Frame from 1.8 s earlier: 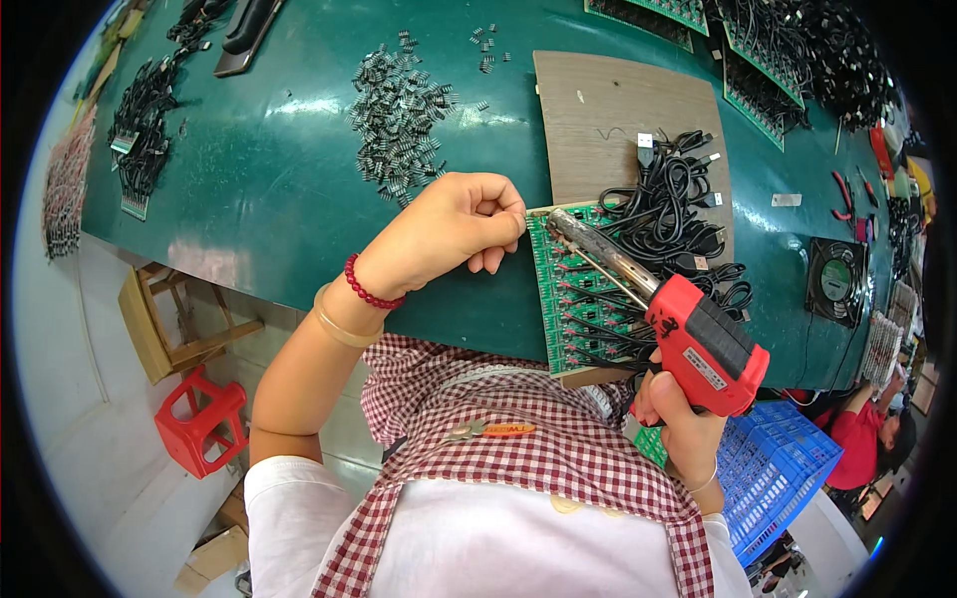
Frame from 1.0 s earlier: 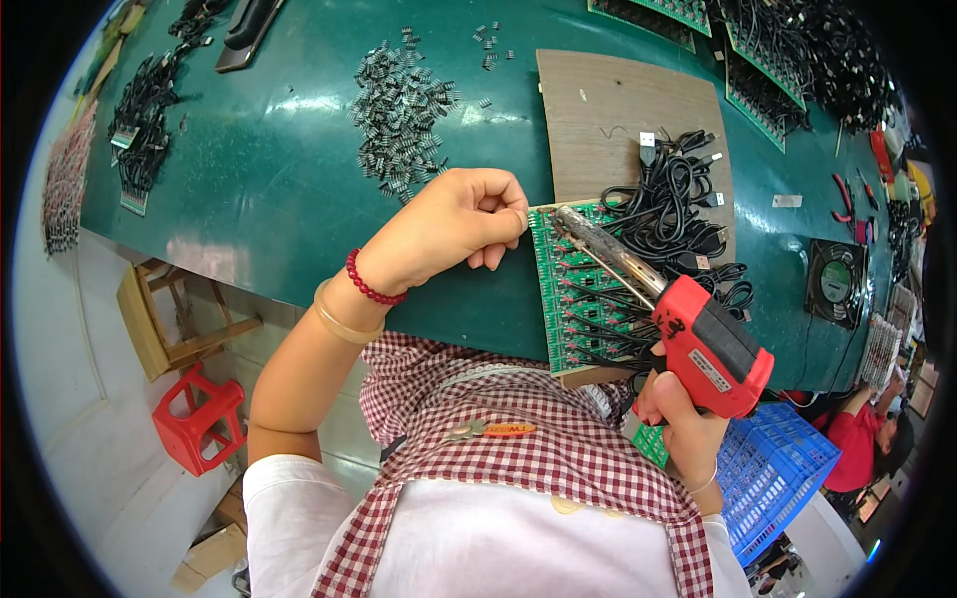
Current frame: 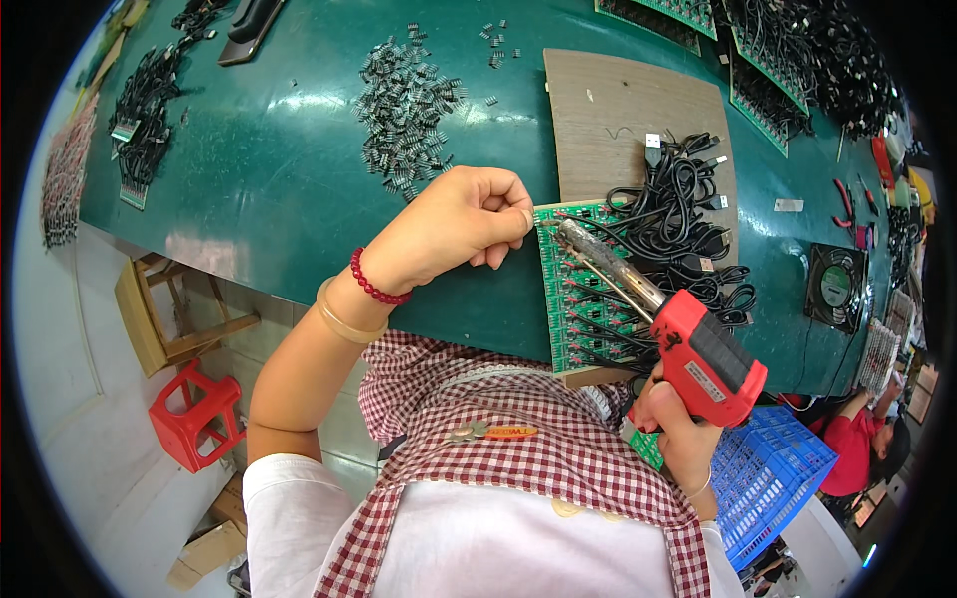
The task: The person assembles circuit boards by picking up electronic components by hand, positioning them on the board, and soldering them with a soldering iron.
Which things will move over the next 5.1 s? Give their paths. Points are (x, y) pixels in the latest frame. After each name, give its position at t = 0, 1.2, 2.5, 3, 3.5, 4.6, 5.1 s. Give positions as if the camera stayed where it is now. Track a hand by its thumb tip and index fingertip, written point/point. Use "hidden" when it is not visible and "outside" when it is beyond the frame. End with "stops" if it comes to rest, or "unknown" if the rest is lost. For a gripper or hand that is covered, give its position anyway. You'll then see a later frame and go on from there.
red soldering gun: (691, 341) (719, 356) (725, 332) (698, 317) (692, 328) (682, 349) (684, 346)
right hand: (652, 389)/(655, 368) (673, 392)/(674, 362) (651, 383)/(671, 336) (621, 391)/(647, 329) (625, 381)/(632, 355) (647, 391)/(642, 385) (650, 388)/(653, 365)

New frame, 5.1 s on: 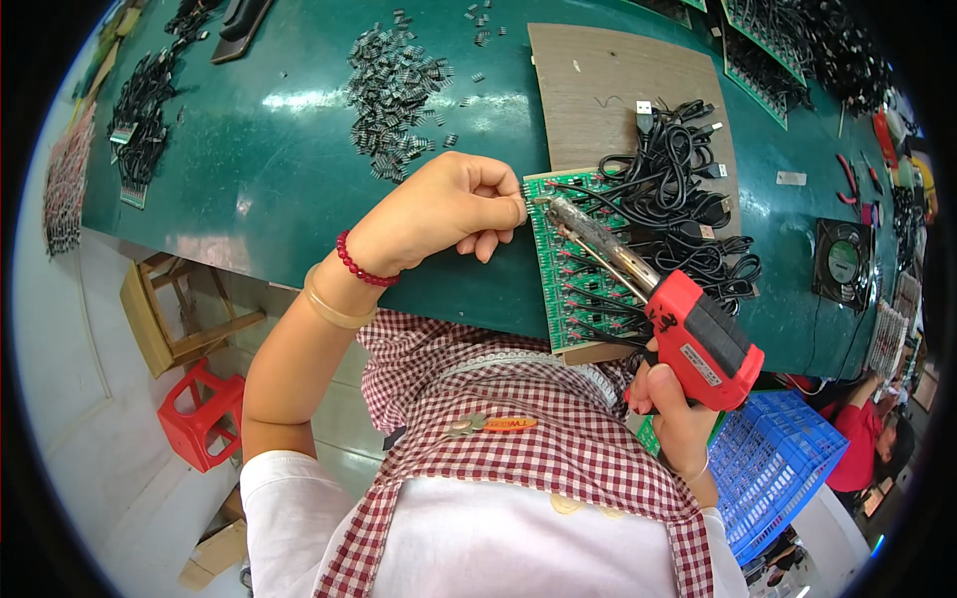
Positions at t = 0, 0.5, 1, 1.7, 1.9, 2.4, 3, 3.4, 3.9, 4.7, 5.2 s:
red soldering gun: (688, 323) (692, 329) (705, 330) (706, 302) (687, 286) (725, 260) (707, 288) (686, 295) (711, 334) (687, 342) (697, 337)
small black pin connector: hidden hidden hidden (619, 356) (606, 344) (607, 350) (607, 357) (607, 361) (531, 224) stops
left hand: (521, 213)/(515, 223) (524, 211)/(515, 223) (464, 146)/(449, 140) (610, 348)/(605, 342) (598, 340)/(595, 332) (528, 215)/(519, 214) (587, 338)/(576, 331) (588, 362)/(585, 359) (526, 228)/(522, 238) stops
right hand: (653, 368)/(656, 344) (659, 374)/(659, 352) (666, 374)/(669, 342) (623, 357)/(629, 358) (616, 346)/(617, 344) (642, 326)/(671, 267) (617, 368)/(655, 296) (623, 355)/(626, 340) (679, 382)/(675, 337) (652, 385)/(648, 376) (660, 382)/(666, 345)

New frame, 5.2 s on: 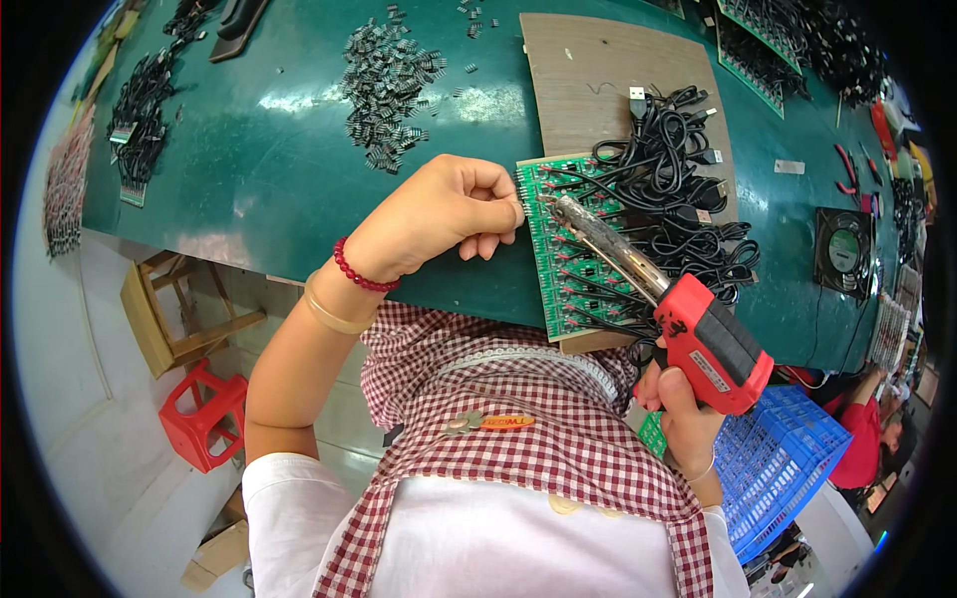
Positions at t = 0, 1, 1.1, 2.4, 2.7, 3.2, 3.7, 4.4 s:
red soldering gun: (697, 326) (687, 330) (687, 332) (692, 336) (698, 338) (716, 331) (725, 317) (713, 329)
small black pin connector: (495, 170) (495, 170) (495, 170) (495, 170) hidden hidden hidden (617, 369)
right hand: (660, 373)/(665, 335) (656, 371)/(649, 380) (656, 371)/(649, 382) (658, 378)/(656, 361) (657, 381)/(654, 364) (676, 374)/(677, 340) (627, 386)/(664, 319) (617, 376)/(631, 361)

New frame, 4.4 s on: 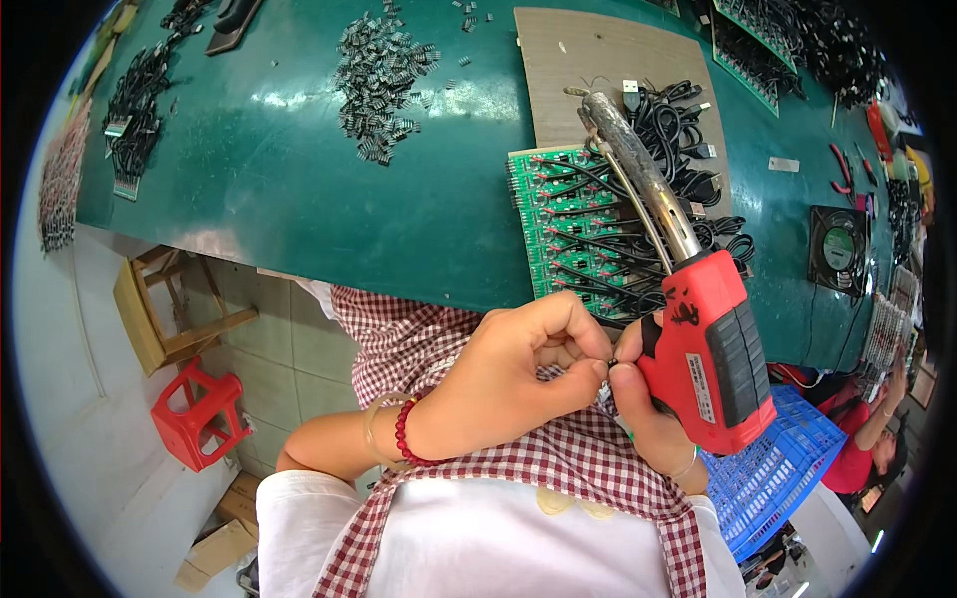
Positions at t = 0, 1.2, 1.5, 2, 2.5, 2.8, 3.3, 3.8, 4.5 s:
red soldering gun: (707, 323) (686, 350) (680, 346) (677, 344) (682, 344) (678, 351) (690, 349) (697, 349) (715, 337)
small black pin connector: (610, 363) (518, 221) stops
left hand: (592, 375)/(595, 356) (517, 220)/(502, 234) (516, 221)/(504, 235) (515, 224)/(506, 233) (515, 223)/(506, 232) (513, 223)/(507, 233) (512, 225)/(503, 232) (415, 115)/(405, 110) (566, 343)/(563, 328)
right hand: (610, 371)/(625, 356) (644, 390)/(652, 347) (637, 388)/(648, 346) (628, 389)/(636, 359) (640, 386)/(648, 352) (636, 391)/(636, 372) (646, 391)/(657, 354) (650, 387)/(652, 364) (645, 390)/(662, 338)

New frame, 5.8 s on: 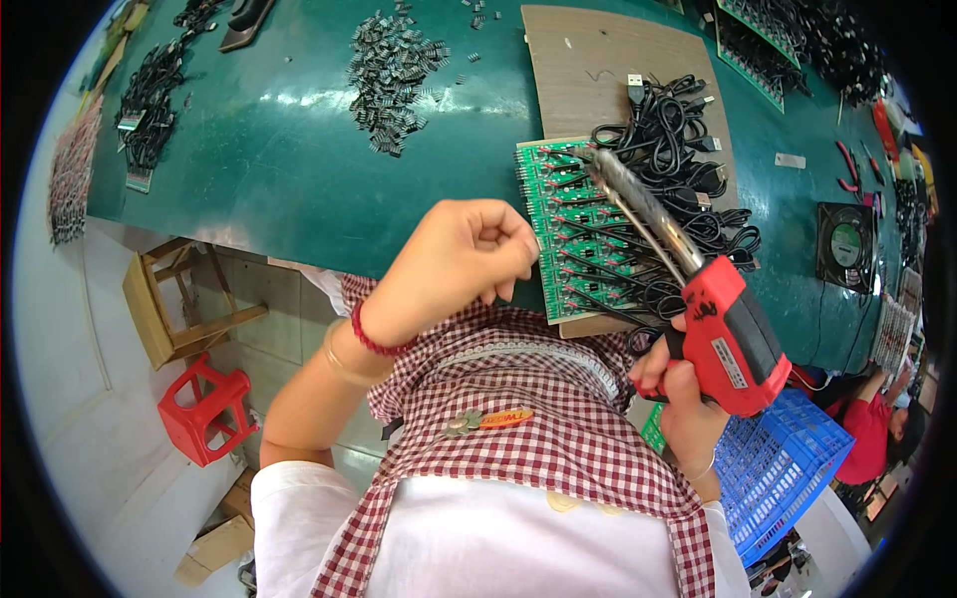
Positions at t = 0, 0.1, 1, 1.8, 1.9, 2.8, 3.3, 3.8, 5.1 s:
red soldering gun: (722, 315) (715, 336) (690, 355) (699, 359) (692, 359) (730, 346) (708, 303) (704, 286) (688, 362)
small black pin connector: (538, 250) (533, 234) (532, 226) stops
small black pin connector: hidden hidden hidden hidden hidden hidden (615, 361) (613, 372) (534, 244)
left hand: (536, 255)/(533, 260) (527, 234)/(523, 243) (525, 229)/(518, 241) (524, 230)/(516, 239) (495, 203)/(482, 198) (464, 172)/(460, 165) (610, 370)/(607, 349) (604, 378)/(592, 362) (526, 250)/(518, 257)
right hand: (668, 362)/(677, 314) (680, 380)/(674, 338) (648, 393)/(649, 364) (658, 399)/(659, 358) (654, 399)/(656, 356) (668, 389)/(677, 341) (619, 356)/(624, 357) (615, 372)/(647, 292) (645, 403)/(654, 363)

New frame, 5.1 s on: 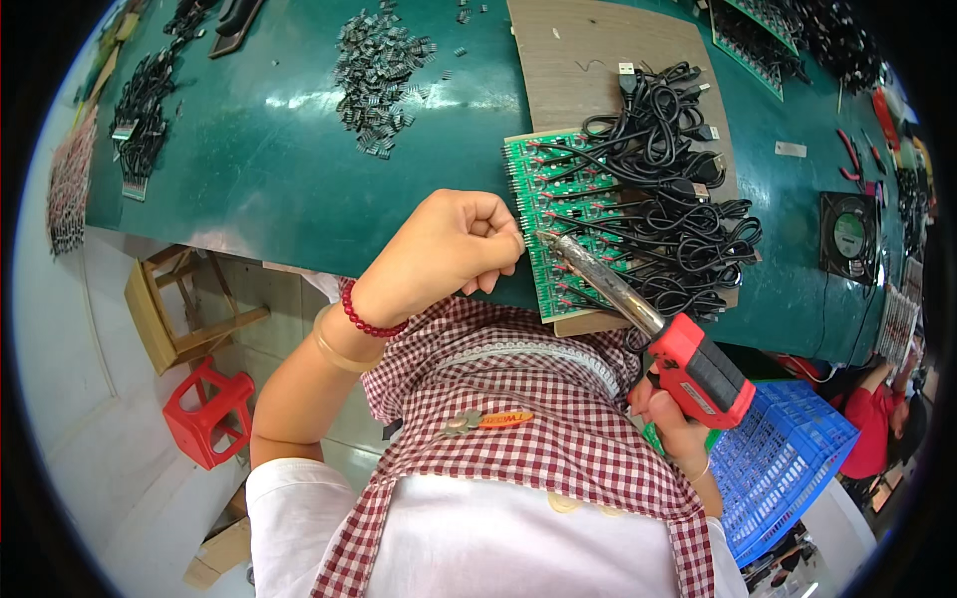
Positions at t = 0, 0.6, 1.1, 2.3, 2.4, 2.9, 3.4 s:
red soldering gun: (688, 357) (688, 357) (682, 366) (731, 354) (733, 350) (693, 316) (691, 332)
left hand: (518, 247)/(510, 254) (516, 247)/(511, 253) (518, 245)/(512, 253) (414, 152)/(393, 149) (422, 169)/(400, 165) (603, 409)/(592, 386) (606, 381)/(583, 374)
right hand: (645, 399)/(653, 359) (644, 397)/(649, 363) (637, 402)/(638, 403) (688, 397)/(682, 349) (689, 394)/(686, 345) (610, 392)/(640, 317) (608, 386)/(616, 374)

